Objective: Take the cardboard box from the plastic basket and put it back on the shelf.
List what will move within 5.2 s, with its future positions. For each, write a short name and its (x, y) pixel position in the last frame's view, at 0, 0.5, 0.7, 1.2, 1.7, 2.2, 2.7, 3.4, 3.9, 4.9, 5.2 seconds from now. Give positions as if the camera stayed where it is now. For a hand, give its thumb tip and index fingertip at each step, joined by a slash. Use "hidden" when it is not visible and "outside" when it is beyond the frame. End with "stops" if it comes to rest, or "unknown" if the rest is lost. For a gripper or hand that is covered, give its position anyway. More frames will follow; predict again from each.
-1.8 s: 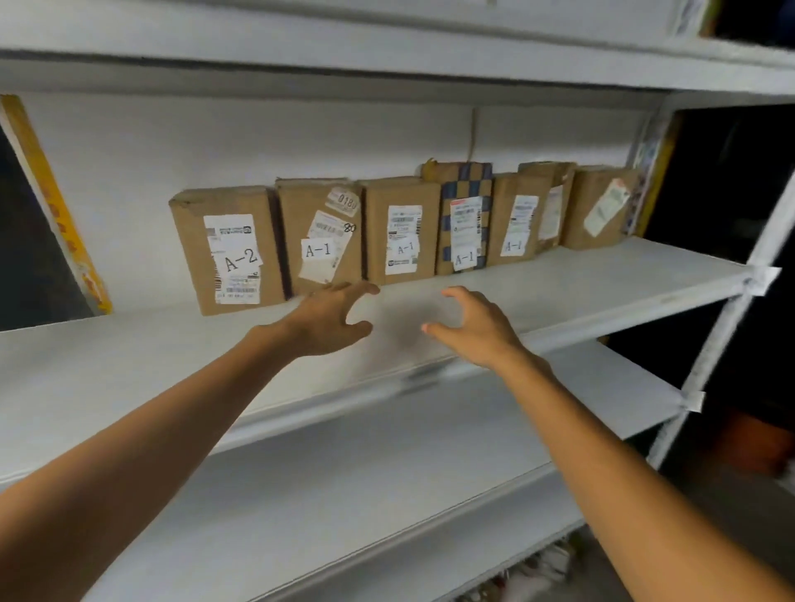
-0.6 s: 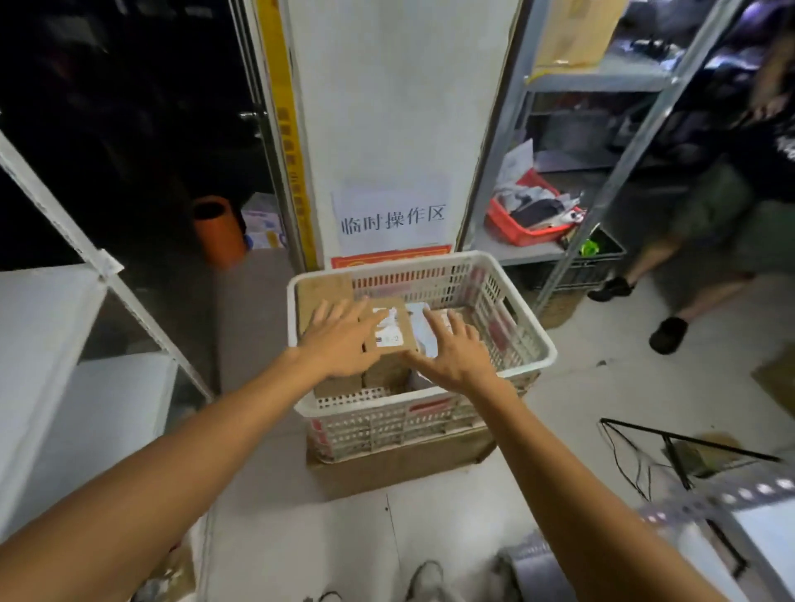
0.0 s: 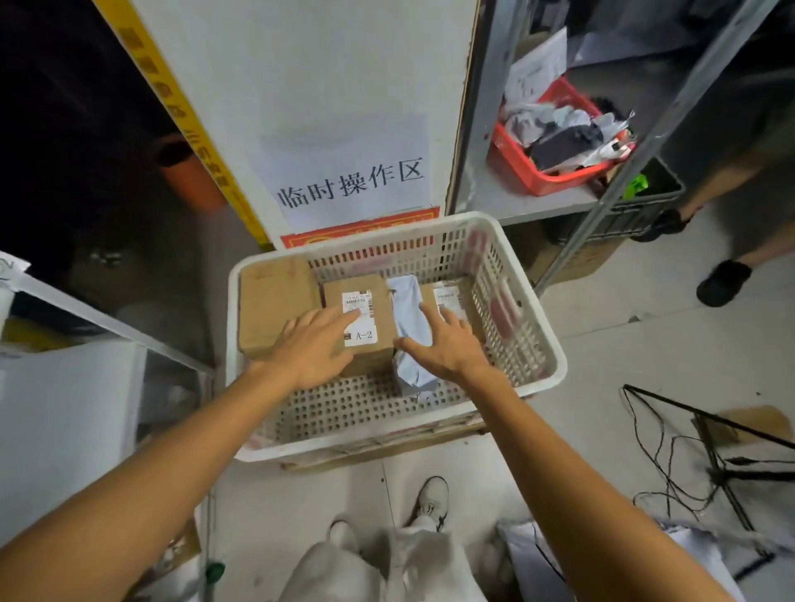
thick worn cardboard box labeled A-2: (278, 304) (278, 304) (278, 304) (287, 307) (300, 309) (306, 306) (281, 280) (0, 311) outside hidden hidden
left hand: (355, 343)/(359, 302) (277, 312)/(278, 278) (254, 316)/(254, 285) (262, 326)/(258, 298) (275, 317)/(254, 290) (277, 320)/(254, 292) (229, 292)/(221, 260) outside unknown
right hand: (395, 337)/(423, 300) (319, 300)/(340, 273) (296, 306)/(316, 280) (289, 305)/(307, 293) (297, 303)/(317, 292) (302, 300)/(319, 287) (277, 281)/(302, 263) (39, 302)/(35, 282) unknown

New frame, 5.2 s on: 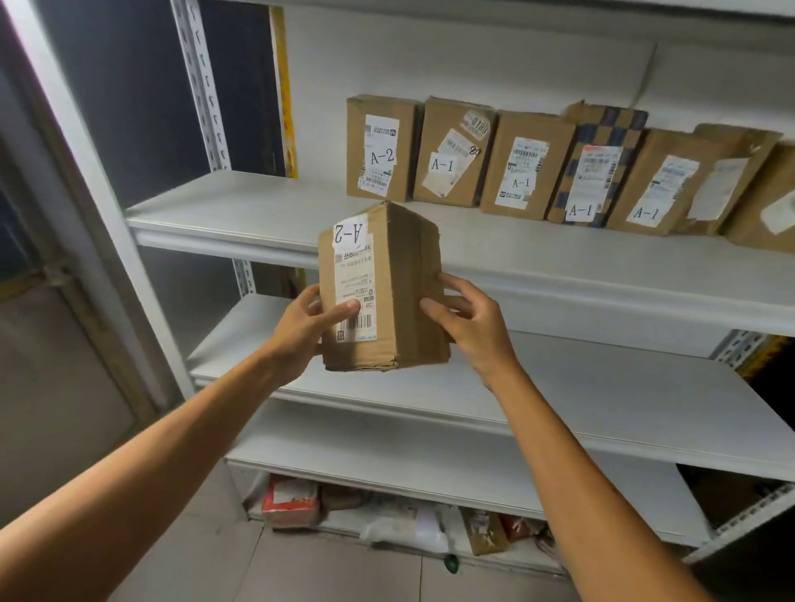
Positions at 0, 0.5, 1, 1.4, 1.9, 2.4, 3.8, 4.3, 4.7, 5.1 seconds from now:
thick worn cardboard box labeled A-2: (383, 288) (356, 212) (274, 155) (264, 126) (283, 129) (270, 110) (263, 129) (266, 108) (286, 130) (299, 130)
left hand: (360, 305)/(348, 291) (322, 238)/(309, 209) (248, 182)/(236, 151) (244, 150)/(238, 120) (273, 154)/(270, 127) (267, 142)/(256, 121) (267, 125)/(281, 98) (264, 108)/(252, 85) (286, 143)/(282, 127) (300, 156)/(288, 126)
right hand: (422, 297)/(434, 274) (382, 240)/(396, 215) (307, 187)/(310, 168) (297, 160)/(299, 144) (295, 144)/(316, 138) (293, 130)/(310, 111) (293, 111)/(315, 93) (281, 127)/(308, 116) (306, 149)/(319, 132) (324, 164)/(328, 141)

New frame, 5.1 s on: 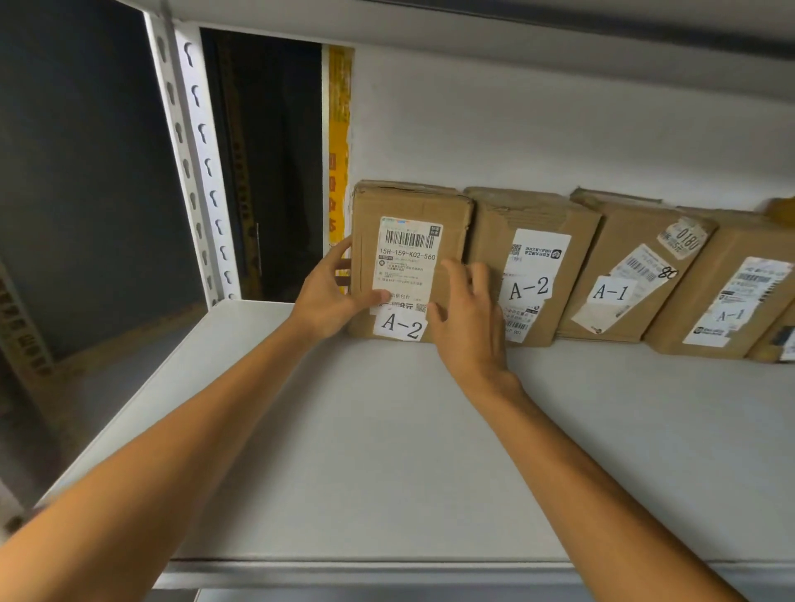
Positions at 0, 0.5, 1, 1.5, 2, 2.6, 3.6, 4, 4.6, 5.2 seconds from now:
left hand: (392, 292)/(358, 238) (373, 304)/(352, 283) (626, 423)/(628, 350) outside unknown
right hand: (435, 305)/(443, 268) (420, 335)/(433, 296) (666, 417)/(702, 367) outside unknown

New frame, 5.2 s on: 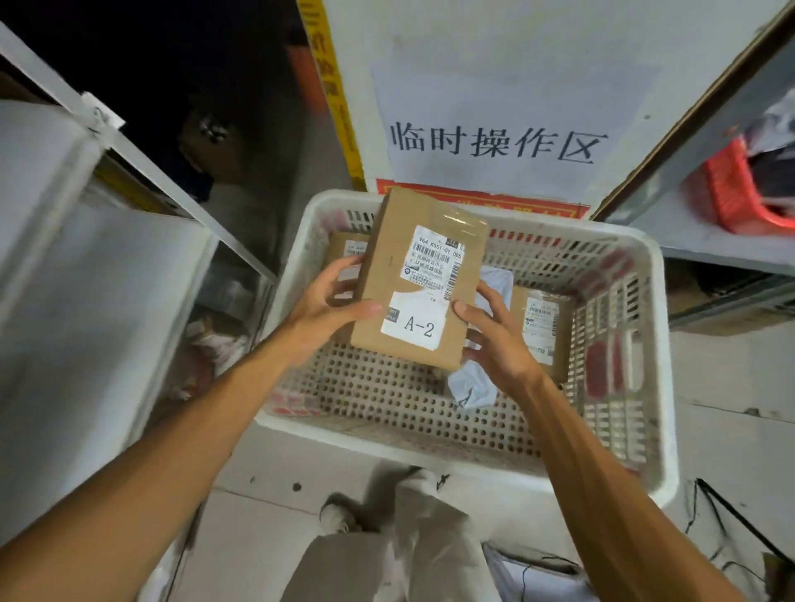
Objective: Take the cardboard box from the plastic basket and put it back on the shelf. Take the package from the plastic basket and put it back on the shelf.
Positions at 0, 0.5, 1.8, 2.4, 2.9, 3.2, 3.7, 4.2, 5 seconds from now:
flat taped cardboard box labeled A-2: (420, 279) (68, 370) hidden hidden hidden hidden hidden hidden hidden
left hand: (385, 311)/(369, 258) outside/(34, 341) unknown
right hand: (453, 309)/(460, 285) (209, 348)/(218, 293) unknown

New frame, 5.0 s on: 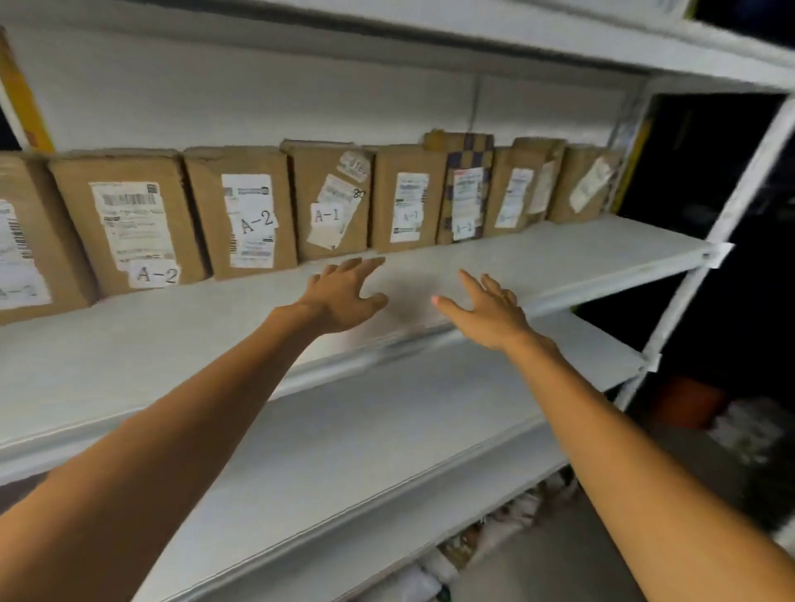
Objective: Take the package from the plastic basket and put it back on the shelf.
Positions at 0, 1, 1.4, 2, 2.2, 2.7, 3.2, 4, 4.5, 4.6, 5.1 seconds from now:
left hand: (386, 296)/(381, 254) outside outside outside outside outside outside outside outside outside outside
right hand: (434, 296)/(459, 267) outside outside outside outside outside outside outside outside outside outside

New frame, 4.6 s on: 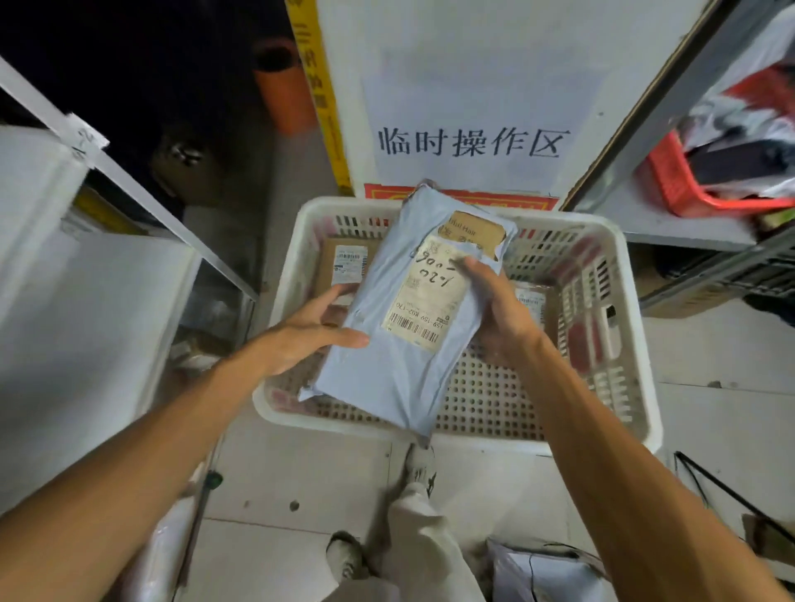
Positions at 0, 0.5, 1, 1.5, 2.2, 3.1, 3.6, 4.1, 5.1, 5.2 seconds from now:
pale blue plastic mailer package: (416, 308) (306, 283) (138, 270) outside outside hidden hidden hidden hidden hidden
left hand: (372, 345)/(371, 293) (163, 382)/(155, 338) outside outside unknown
right hand: (453, 266)/(454, 260) (330, 272)/(342, 258) (160, 287)/(187, 262) (37, 332)/(158, 285) outside unknown

